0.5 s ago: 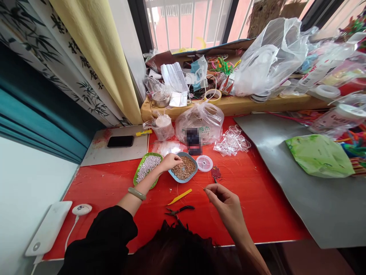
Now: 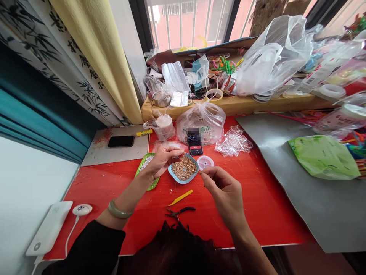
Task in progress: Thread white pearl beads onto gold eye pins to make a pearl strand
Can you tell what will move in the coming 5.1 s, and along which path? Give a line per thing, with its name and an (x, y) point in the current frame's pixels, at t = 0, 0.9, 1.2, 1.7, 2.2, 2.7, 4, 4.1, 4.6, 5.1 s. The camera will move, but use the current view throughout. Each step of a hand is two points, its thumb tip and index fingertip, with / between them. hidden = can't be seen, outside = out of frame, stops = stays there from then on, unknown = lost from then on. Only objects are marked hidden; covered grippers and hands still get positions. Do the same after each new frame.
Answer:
thin gold wire pin: (200, 171) (193, 165) (193, 171) (191, 173) (191, 173) (191, 176) (188, 194) (188, 193) (188, 196) (190, 202)
gold beaded wire strand: (178, 157) (175, 148) (176, 152) (176, 153) (176, 154) (177, 158) (181, 182) stops
left hand: (184, 152)/(183, 153) (174, 145)/(168, 148) (175, 149)/(168, 152) (177, 151)/(169, 153) (177, 151)/(170, 155) (177, 154)/(171, 157) (182, 175)/(180, 184) (183, 174)/(181, 184) (185, 170)/(184, 177) (186, 169)/(185, 177)
right hand: (202, 174)/(201, 179) (198, 166)/(194, 172) (198, 172)/(194, 178) (196, 175)/(192, 180) (196, 177)/(192, 181) (196, 179)/(192, 184) (193, 194)/(190, 204) (192, 193)/(188, 203) (190, 197)/(190, 208) (190, 206)/(190, 218)

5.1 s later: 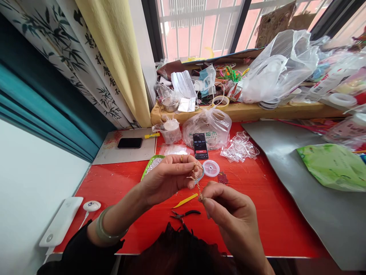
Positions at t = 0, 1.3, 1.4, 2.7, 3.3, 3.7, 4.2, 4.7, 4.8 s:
thin gold wire pin: (201, 196) (207, 185) (208, 188) (201, 202) (197, 209) (203, 203) (220, 190) (212, 188) (210, 188)
gold beaded wire strand: (196, 175) (199, 165) (200, 172) hidden hidden hidden hidden hidden hidden
left hand: (200, 165)/(198, 172) (197, 154)/(204, 159) (197, 153)/(205, 159) (180, 164)/(175, 174) (181, 174)/(172, 189) (185, 165)/(183, 174) (189, 159)/(191, 159) stops
right hand: (201, 199)/(202, 210) (213, 191)/(210, 198) (213, 193)/(210, 199) (207, 206)/(201, 211) (205, 213)/(198, 220) (211, 209)/(205, 214) (223, 195)/(221, 200) (215, 189)/(213, 195) (213, 189)/(211, 195)

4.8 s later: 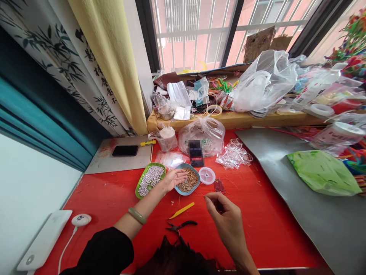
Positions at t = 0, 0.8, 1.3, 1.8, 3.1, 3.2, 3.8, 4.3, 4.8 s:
thin gold wire pin: (204, 196) (204, 201) (199, 204) (184, 224) (184, 226) (184, 225) (180, 214) (181, 215) (179, 218)
left hand: (185, 168)/(187, 169) (187, 175)/(187, 175) (183, 192)/(188, 186) (166, 217)/(180, 197) (167, 225)/(180, 205) (166, 226)/(179, 206) (168, 227)/(180, 200) (171, 229)/(188, 201) (169, 222)/(184, 205)
right hand: (207, 197)/(205, 204) (206, 203)/(204, 209) (204, 209)/(202, 218) (192, 227)/(183, 238) (194, 230)/(186, 240) (192, 229)/(184, 240) (182, 216)/(178, 221) (181, 216)/(177, 223) (180, 219)/(175, 213)

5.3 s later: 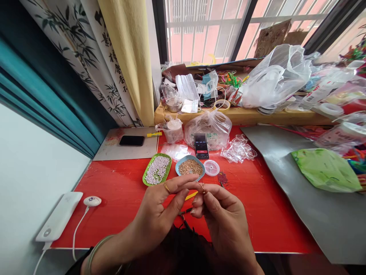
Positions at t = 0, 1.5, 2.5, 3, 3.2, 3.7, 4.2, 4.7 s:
thin gold wire pin: (204, 191) (228, 191) (226, 190) (224, 190) (224, 192) (222, 192) (224, 195) (227, 194)
left hand: (186, 190)/(199, 175) (194, 174)/(194, 170) (192, 167)/(191, 163) (192, 167)/(191, 162) (195, 173)/(196, 170) (191, 175)/(191, 172) (189, 176)/(190, 173) (180, 173)/(177, 169)
right hand: (204, 192)/(201, 189) (230, 191)/(229, 195) (228, 191)/(226, 194) (225, 191)/(223, 195) (226, 193)/(223, 196) (225, 192)/(222, 194) (227, 196)/(223, 198) (229, 195)/(227, 198)

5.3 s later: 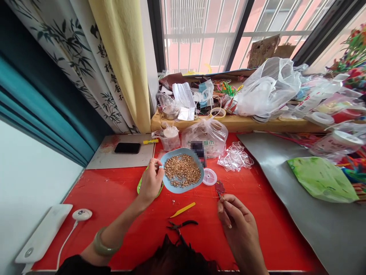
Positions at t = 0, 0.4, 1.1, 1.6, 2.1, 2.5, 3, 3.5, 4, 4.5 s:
blue tray of gold beads: (181, 170) (182, 203) (179, 232) (178, 235) (179, 239) (181, 243) (183, 237) (180, 235) (184, 217) (186, 199)
left hand: (162, 168)/(162, 167) (148, 184)/(146, 187) (141, 204)/(140, 209) (144, 207)/(145, 211) outside/(163, 274) outside (141, 267)/outside outside/(181, 271) (165, 243)/(171, 252) (178, 196)/(177, 200)
right hand: (223, 200)/(221, 201) (223, 196)/(221, 204) (219, 195)/(219, 209) (219, 200)/(218, 204) (220, 203)/(221, 210) (224, 207)/(221, 211) (227, 204)/(223, 209) (223, 202)/(220, 208) (217, 192)/(214, 196) unknown

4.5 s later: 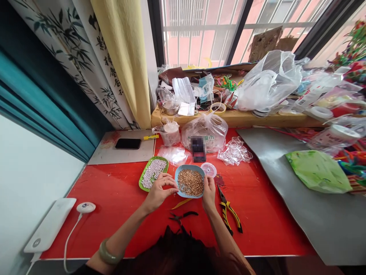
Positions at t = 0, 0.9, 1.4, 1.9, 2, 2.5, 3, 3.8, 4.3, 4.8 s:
blue tray of gold beads: (188, 188) (189, 180) stops
thin gold wire pin: hidden hidden hidden hidden hidden (213, 197) (205, 213) (199, 221) (199, 225) hidden
left hand: (180, 187)/(179, 191) (176, 190)/(174, 193) (181, 190)/(179, 193) (183, 191)/(181, 192) (184, 190)/(181, 192) (195, 189)/(192, 187) (195, 209)/(194, 206) (191, 225)/(193, 221) (193, 228)/(196, 225) (189, 240)/(189, 236)

